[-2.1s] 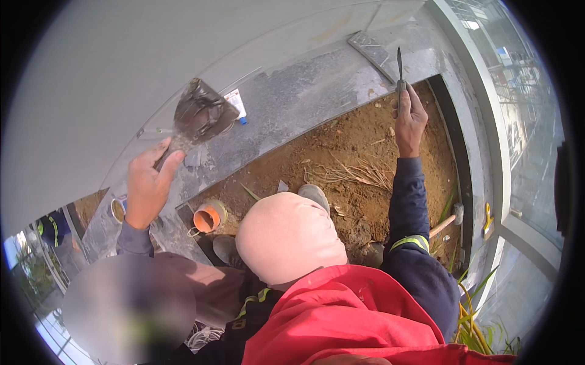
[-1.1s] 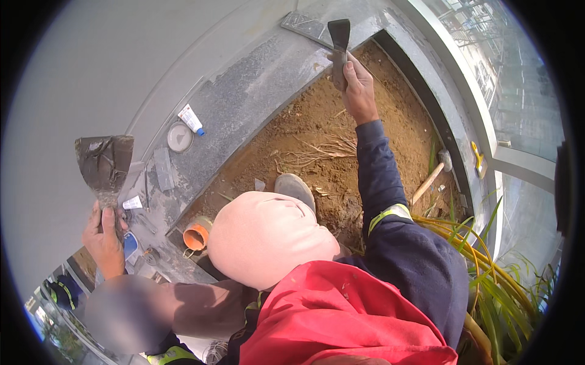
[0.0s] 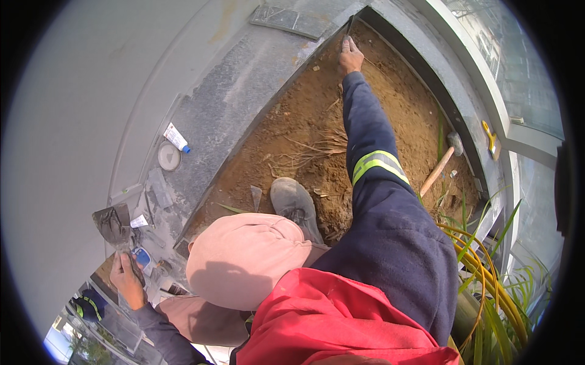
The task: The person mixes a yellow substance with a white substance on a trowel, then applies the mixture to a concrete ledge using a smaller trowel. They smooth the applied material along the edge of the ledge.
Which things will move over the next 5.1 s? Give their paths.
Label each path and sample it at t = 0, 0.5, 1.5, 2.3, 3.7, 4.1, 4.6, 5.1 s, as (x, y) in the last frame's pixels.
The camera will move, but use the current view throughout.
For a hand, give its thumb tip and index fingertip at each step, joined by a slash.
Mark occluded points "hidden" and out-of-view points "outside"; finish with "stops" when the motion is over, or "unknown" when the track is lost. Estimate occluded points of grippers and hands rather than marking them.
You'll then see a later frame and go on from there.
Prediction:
narrow putty knife: (347, 33) (342, 40) (371, 23) (371, 31) (350, 47) (333, 49) (337, 58) (324, 57)
right hand: (345, 40)/(349, 37) (339, 46)/(345, 42) (371, 27)/(374, 24) (372, 39)/(368, 36) (347, 57)/(349, 52) (329, 54)/(333, 50) (332, 62)/(338, 57) (321, 61)/(328, 56)

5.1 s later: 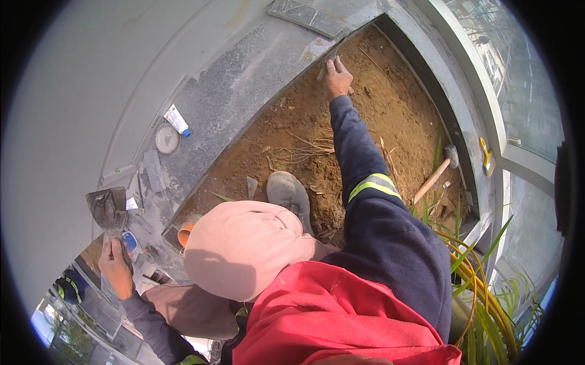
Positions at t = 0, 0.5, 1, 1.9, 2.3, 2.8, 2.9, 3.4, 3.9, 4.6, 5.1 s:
narrow putty knife: (332, 57) (370, 53) (363, 45) (350, 49) (327, 57) (343, 52) (332, 58) (350, 71) (358, 50) (354, 55) (327, 73)
left hand: (114, 238)/(121, 242) (113, 241)/(119, 242) (114, 242)/(119, 242) (115, 243)/(120, 244) (116, 238)/(121, 239) (115, 240)/(120, 241) (114, 240)/(119, 241) (115, 240)/(119, 240) (115, 242)/(119, 242) (114, 243)/(118, 240) (117, 232)/(116, 224)
right hand: (328, 60)/(336, 56) (356, 61)/(364, 57) (362, 49)/(366, 46) (342, 56)/(346, 50) (327, 59)/(334, 54) (343, 59)/(348, 52) (332, 63)/(337, 56) (350, 76)/(352, 69) (356, 54)/(359, 53) (349, 63)/(352, 57) (328, 83)/(334, 74)

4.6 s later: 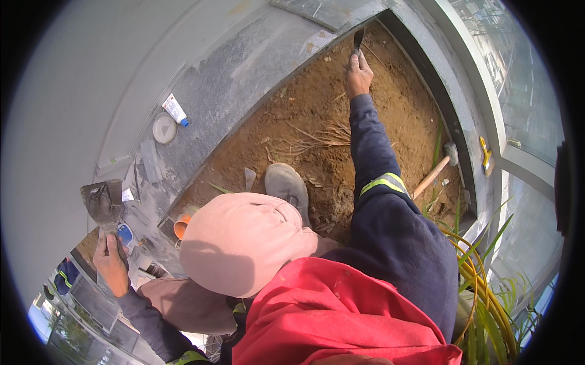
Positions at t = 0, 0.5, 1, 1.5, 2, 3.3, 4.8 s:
wide putty knife with gray mixture: (105, 213) (111, 203) (117, 169) (110, 177) (106, 188) (106, 194) (107, 200)
narrow putty knife: (356, 48) (329, 65) (147, 138) (150, 162) (342, 66) (323, 71) (351, 56)
left hand: (108, 235)/(112, 233) (112, 225)/(110, 216) (118, 198)/(113, 186) (114, 201)/(108, 190) (108, 214)/(110, 207) (108, 218)/(112, 218) (108, 222)/(112, 220)
right hand: (351, 56)/(354, 50) (329, 75)/(335, 66) (175, 134)/(151, 127) (172, 166)/(155, 157) (340, 72)/(336, 65) (318, 78)/(325, 71) (346, 64)/(356, 60)

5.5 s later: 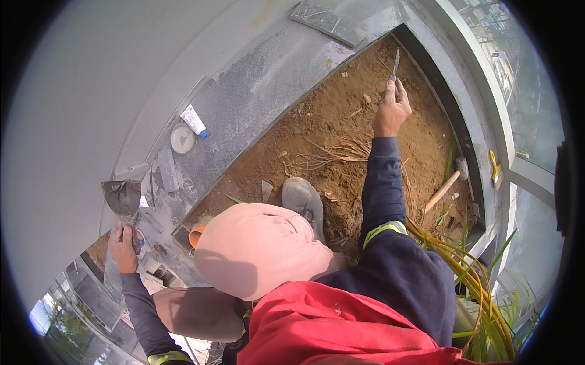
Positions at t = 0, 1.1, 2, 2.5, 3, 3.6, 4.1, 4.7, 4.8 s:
wide putty knife with gray mixture: (124, 206) (110, 200) (121, 211) (116, 222) (99, 237) (102, 247) (106, 245) stops
narrow putty knife: (395, 73) (394, 80) (285, 80) (368, 75) (345, 81) (335, 99) (371, 68) (331, 83) (344, 77)
left hand: (126, 225)/(131, 221) (116, 219)/(121, 216) (125, 229)/(132, 224) (119, 241)/(124, 233) (108, 257)/(111, 246) (112, 266)/(114, 251) stops
right hand: (391, 83)/(396, 80) (392, 94)/(399, 88) (293, 93)/(292, 82) (366, 80)/(356, 85) (339, 83)/(334, 84) (334, 102)/(328, 106) (365, 72)/(369, 80) (334, 91)/(336, 93) (344, 89)/(340, 90)

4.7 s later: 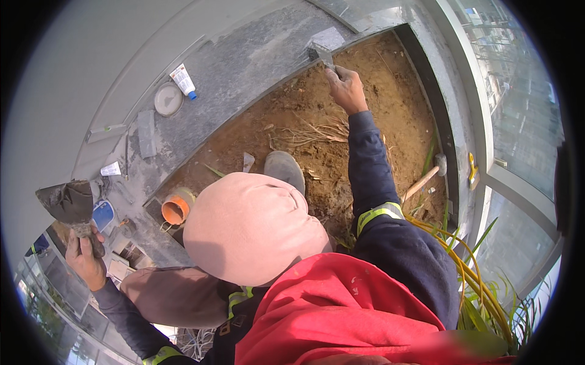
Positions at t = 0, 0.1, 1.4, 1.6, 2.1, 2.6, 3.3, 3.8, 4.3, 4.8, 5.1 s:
wide putty knife with gray mixture: (74, 213) (74, 212) (75, 206) (75, 207) (74, 211) (73, 208) (104, 158) (114, 156) (84, 174) (90, 178) (91, 169)
narrow putty knife: (328, 62) (342, 58) (332, 71) (329, 76) (319, 68) (312, 79) (282, 44) (146, 117) (296, 74) (325, 70) (307, 76)
left hand: (82, 235)/(83, 220) (82, 236)/(83, 221) (84, 230)/(86, 215) (83, 230)/(85, 216) (82, 235)/(83, 219) (82, 232)/(84, 217) (104, 195)/(98, 184) (114, 190)/(106, 177) (88, 203)/(87, 192) (92, 204)/(92, 197) (93, 202)/(96, 198)
right hand: (330, 69)/(331, 72) (340, 69)/(335, 71) (332, 80)/(331, 74) (332, 83)/(328, 77) (318, 72)/(318, 65) (313, 85)/(310, 78) (294, 62)/(290, 51) (171, 118)/(155, 98) (303, 84)/(293, 87) (320, 74)/(311, 73) (300, 82)/(295, 80)

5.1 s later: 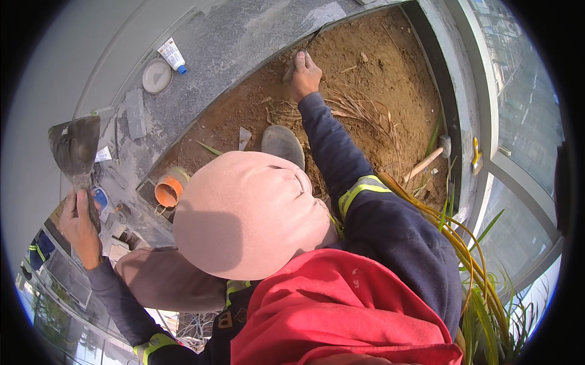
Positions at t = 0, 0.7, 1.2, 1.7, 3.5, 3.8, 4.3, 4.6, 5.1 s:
wide putty knife with gray mixture: (78, 161) (76, 171) (77, 171) (77, 173) (81, 175) stops
narrow putty knife: (303, 48) (290, 52) (294, 74) (342, 36) (307, 58) (269, 68) (325, 55) (315, 54) (287, 63)
left hand: (82, 195)/(85, 190) (79, 200)/(82, 193) (81, 200)/(83, 194) (80, 205)/(79, 193) (84, 208)/(83, 196) (84, 209)/(82, 196) (85, 207)/(80, 195) (84, 205)/(80, 193) (85, 210)/(82, 197)
right hand: (296, 54)/(290, 52) (287, 51)/(288, 49) (293, 77)/(289, 78) (339, 43)/(348, 50) (300, 67)/(299, 63) (265, 70)/(261, 71) (318, 66)/(323, 66) (305, 64)/(315, 71) (284, 76)/(287, 77)

